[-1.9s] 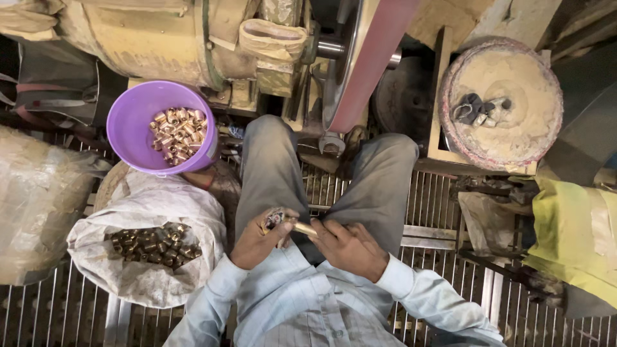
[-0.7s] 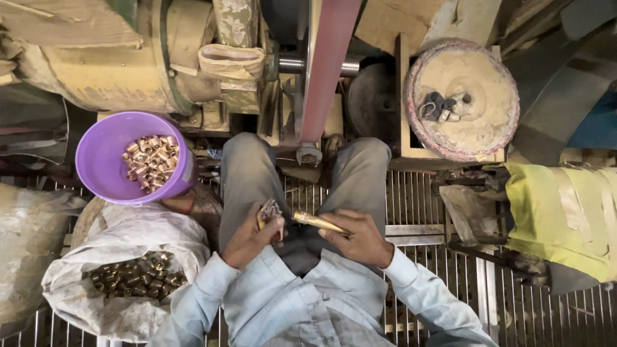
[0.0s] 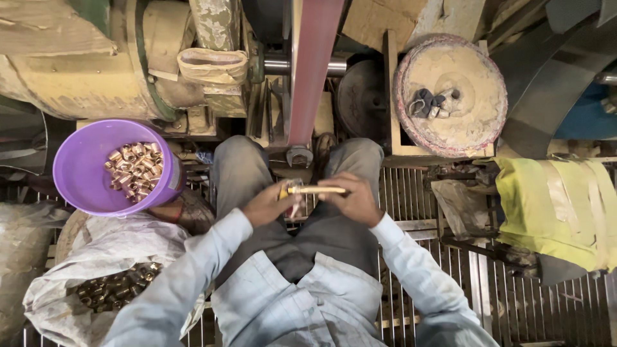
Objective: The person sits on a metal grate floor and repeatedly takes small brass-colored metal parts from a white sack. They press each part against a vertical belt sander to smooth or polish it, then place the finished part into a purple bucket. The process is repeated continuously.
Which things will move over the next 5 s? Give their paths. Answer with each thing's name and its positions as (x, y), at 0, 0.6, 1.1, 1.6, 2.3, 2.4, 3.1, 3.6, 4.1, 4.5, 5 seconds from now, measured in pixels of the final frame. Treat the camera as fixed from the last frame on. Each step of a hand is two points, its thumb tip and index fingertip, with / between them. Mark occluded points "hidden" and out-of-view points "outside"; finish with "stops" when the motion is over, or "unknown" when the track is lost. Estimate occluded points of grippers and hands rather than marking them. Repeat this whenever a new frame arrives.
brass holding rod: (323, 190) (319, 151) (319, 150) (317, 149) (313, 151) stops
small brass sleeve fitting: (296, 190) (300, 151) stops
left hand: (298, 197)/(303, 192) (304, 155)/(310, 157) stops
right hand: (322, 196)/(321, 182) (320, 156)/(320, 143) (319, 153)/(319, 142) (319, 153)/(321, 142) (318, 150)/(316, 148) (318, 148)/(319, 156) (320, 154)/(319, 142) (320, 150)/(319, 146) (320, 149)/(327, 160) (320, 147)/(319, 157) (319, 154)/(319, 142)

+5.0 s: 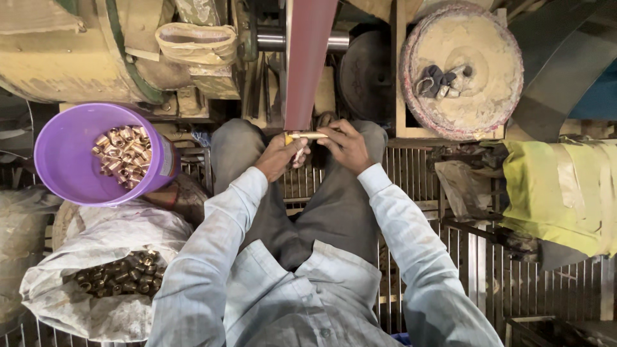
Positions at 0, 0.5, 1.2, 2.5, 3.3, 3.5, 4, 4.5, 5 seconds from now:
brass holding rod: (313, 135) (314, 137) (313, 138) (311, 137) (314, 186) (297, 215) (251, 248) (255, 240) (259, 238)
small brass sleeve fitting: (296, 135) (298, 136) (294, 138) (294, 136) (287, 182) (270, 210) (236, 240) (143, 222) hidden
left hand: (304, 140)/(308, 139) (304, 140)/(310, 141) (302, 140)/(306, 143) (304, 140)/(309, 140) (293, 211)/(296, 173) (247, 225)/(279, 201) (232, 221)/(242, 230) (128, 212)/(155, 223) (35, 176)/(21, 173)
right hand: (320, 142)/(321, 128) (321, 135)/(319, 130) (317, 127)/(318, 146) (318, 132)/(325, 144) (320, 197)/(317, 191) (302, 224)/(302, 216) (252, 249)/(253, 262) (256, 250)/(268, 243) (262, 249)/(269, 240)

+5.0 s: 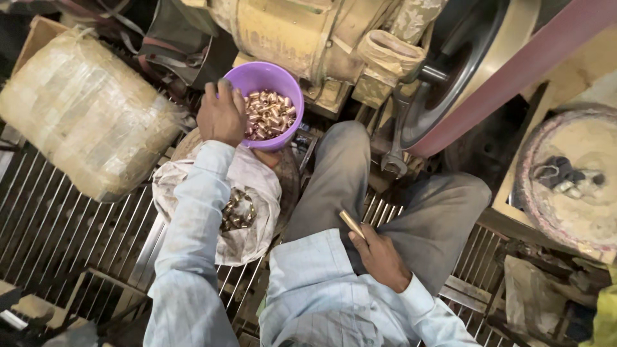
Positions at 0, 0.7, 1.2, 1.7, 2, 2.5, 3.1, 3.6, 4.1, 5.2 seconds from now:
brass holding rod: (354, 226) (355, 228) (352, 230) (348, 230) (342, 235) (383, 237) (386, 241) (381, 238) (384, 247) (425, 238)
small brass sleeve fitting: hidden hidden hidden (225, 199) (283, 220) (364, 228) (367, 228) (369, 226) (369, 229) (406, 224)
left hand: (237, 93)/(230, 87) (223, 188)/(216, 186) (240, 193)/(225, 181) (230, 199)/(222, 196) (271, 228)/(280, 214) (359, 236)/(366, 224) (367, 235)/(373, 229) (367, 227)/(372, 223) (370, 223)/(376, 220) (370, 224)/(365, 203)
right hand: (354, 235)/(359, 232) (354, 235)/(356, 236) (352, 239)/(354, 229) (349, 240)/(350, 229) (347, 245)/(347, 229) (391, 251)/(396, 235) (390, 255)/(396, 238) (386, 246)/(379, 249) (389, 239)/(379, 248) (423, 248)/(432, 233)

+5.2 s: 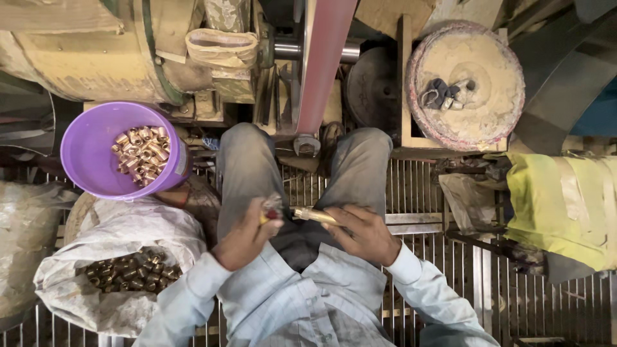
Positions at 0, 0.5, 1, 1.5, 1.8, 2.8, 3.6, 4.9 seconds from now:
brass holding rod: (323, 218) (332, 196) (324, 147) (324, 139) (325, 138) (330, 149) (326, 139) (321, 138)
small brass sleeve fitting: (301, 213) (305, 191) (305, 146) (308, 138) (307, 138) (311, 148) (306, 137) (303, 137)
left hand: (276, 224)/(267, 203) (307, 202)/(313, 189) (310, 153)/(315, 153) (313, 143)/(315, 142) (313, 143)/(314, 141) (311, 155)/(314, 148) (311, 142)/(315, 142) (310, 142)/(312, 140)
right hand: (326, 228)/(327, 210) (331, 202)/(331, 186) (326, 153)/(326, 140) (326, 143)/(326, 132) (326, 143)/(325, 132) (328, 155)/(326, 149) (327, 141)/(325, 138) (323, 142)/(322, 134)

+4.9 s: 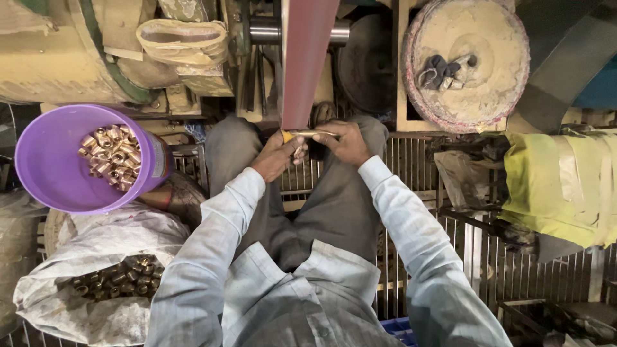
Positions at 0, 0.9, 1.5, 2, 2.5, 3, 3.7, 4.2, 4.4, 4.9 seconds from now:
brass holding rod: (313, 133) (319, 137) (310, 131) (314, 133) (315, 135) (311, 133) (314, 135) (301, 204) (308, 215) (316, 148)
small brass sleeve fitting: (294, 133) (296, 137) (293, 132) (294, 134) (293, 134) (292, 133) (293, 134) (284, 196) (281, 210) (295, 147)
left hand: (301, 138)/(304, 134) (303, 145)/(306, 140) (299, 137)/(305, 135) (302, 138)/(308, 135) (301, 140)/(307, 137) (301, 139)/(306, 137) (301, 139)/(305, 138) (289, 211)/(290, 185) (288, 225)/(291, 198) (303, 154)/(306, 147)
right hand: (316, 137)/(315, 128) (318, 147)/(319, 134) (315, 138)/(315, 124) (316, 134)/(317, 134) (317, 126)/(319, 145) (316, 139)/(316, 126) (319, 126)/(321, 144) (315, 206)/(312, 220) (311, 226)/(310, 220) (319, 155)/(322, 141)

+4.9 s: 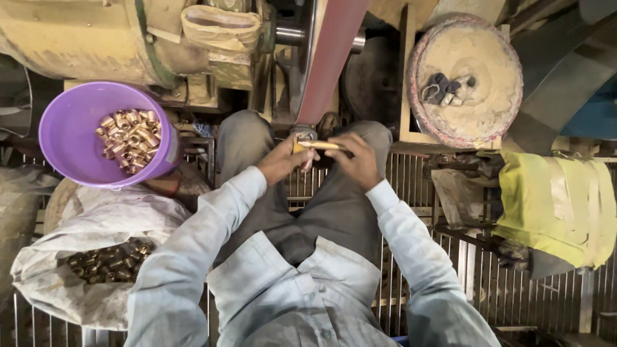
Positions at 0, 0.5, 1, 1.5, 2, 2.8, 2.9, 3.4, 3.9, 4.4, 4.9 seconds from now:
brass holding rod: (324, 146) (319, 130) (318, 142) (250, 211) (211, 224) (237, 234) (241, 236) (245, 230) (245, 225) (235, 223) (290, 216)
small brass sleeve fitting: (305, 144) (302, 129) (299, 136) (234, 205) (192, 217) hidden hidden hidden hidden hidden hidden
small brass sleeve fitting: hidden hidden hidden hidden hidden hidden hidden hidden hidden (139, 234) (268, 222)
left hand: (312, 151)/(314, 145) (308, 133)/(313, 134) (305, 147)/(309, 139) (222, 205)/(238, 192) (180, 195)/(197, 206) (91, 159)/(85, 155) (82, 146)/(72, 144) (82, 249)/(90, 246) (140, 231)/(141, 229) (134, 241)/(147, 241) (265, 227)/(275, 221)
right hand: (327, 152)/(331, 139) (326, 133)/(325, 126) (329, 133)/(329, 154) (263, 216)/(268, 219) (213, 235)/(226, 235) (236, 243)/(250, 238) (239, 246)/(253, 241) (243, 240)/(259, 237) (243, 235)/(254, 231) (225, 238)/(231, 227) (278, 223)/(286, 219)

